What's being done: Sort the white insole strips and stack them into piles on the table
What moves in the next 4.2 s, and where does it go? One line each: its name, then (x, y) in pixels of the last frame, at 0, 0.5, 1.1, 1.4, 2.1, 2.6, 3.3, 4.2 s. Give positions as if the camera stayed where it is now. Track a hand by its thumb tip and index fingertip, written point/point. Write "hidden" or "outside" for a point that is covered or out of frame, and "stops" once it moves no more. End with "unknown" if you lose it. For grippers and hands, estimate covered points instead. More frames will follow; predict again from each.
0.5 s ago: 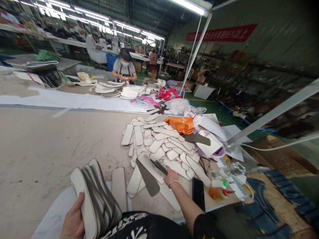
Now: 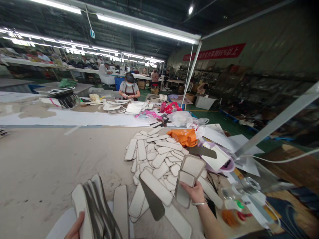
thick stack of white insole strips: (96, 219) (96, 216) (108, 211) (89, 219) (54, 220) (62, 212) (62, 212) (73, 210)
small bunch of white insole strips: (188, 179) (183, 190) hidden hidden hidden hidden hidden hidden
right hand: (182, 183)/(183, 180) (181, 188)/(183, 184) (114, 182)/(118, 174) (78, 232)/(106, 183) (73, 231)/(64, 202) (78, 223)/(74, 196) (68, 227)/(71, 195) (102, 199)/(108, 186)

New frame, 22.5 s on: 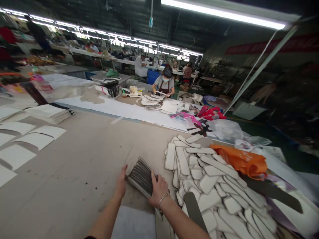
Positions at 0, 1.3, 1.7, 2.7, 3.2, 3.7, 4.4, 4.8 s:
thick stack of white insole strips: (144, 181) (147, 183) (138, 159) (137, 158) (139, 158) stops
grey-backed white insole strip: (194, 212) (194, 212) (194, 212) (194, 212) (194, 212) (194, 212) (198, 221) (190, 211)
left hand: (124, 168)/(128, 165) (121, 163)/(126, 159) (131, 152)/(134, 148) unknown
right hand: (153, 200)/(153, 171) (145, 186)/(154, 164) (137, 156)/(140, 153) (138, 154)/(139, 155) (141, 154)/(147, 147) (146, 153)/(150, 149) (192, 225)/(192, 214) (199, 235)/(209, 215)

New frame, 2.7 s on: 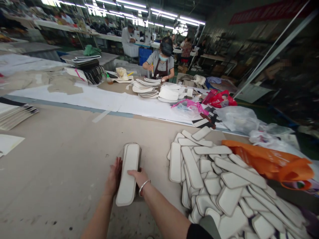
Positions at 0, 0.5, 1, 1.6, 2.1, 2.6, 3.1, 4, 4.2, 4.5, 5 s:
thick stack of white insole strips: (129, 174) (133, 171) stops
grey-backed white insole strip: (209, 226) (209, 226) (209, 226) outside (199, 224) (187, 238) outside outside outside (182, 218) hidden
right hand: (128, 172)/(132, 169) (134, 169)/(143, 155) (141, 167)/(146, 158) outside outside outside outside outside outside outside outside/(228, 235)

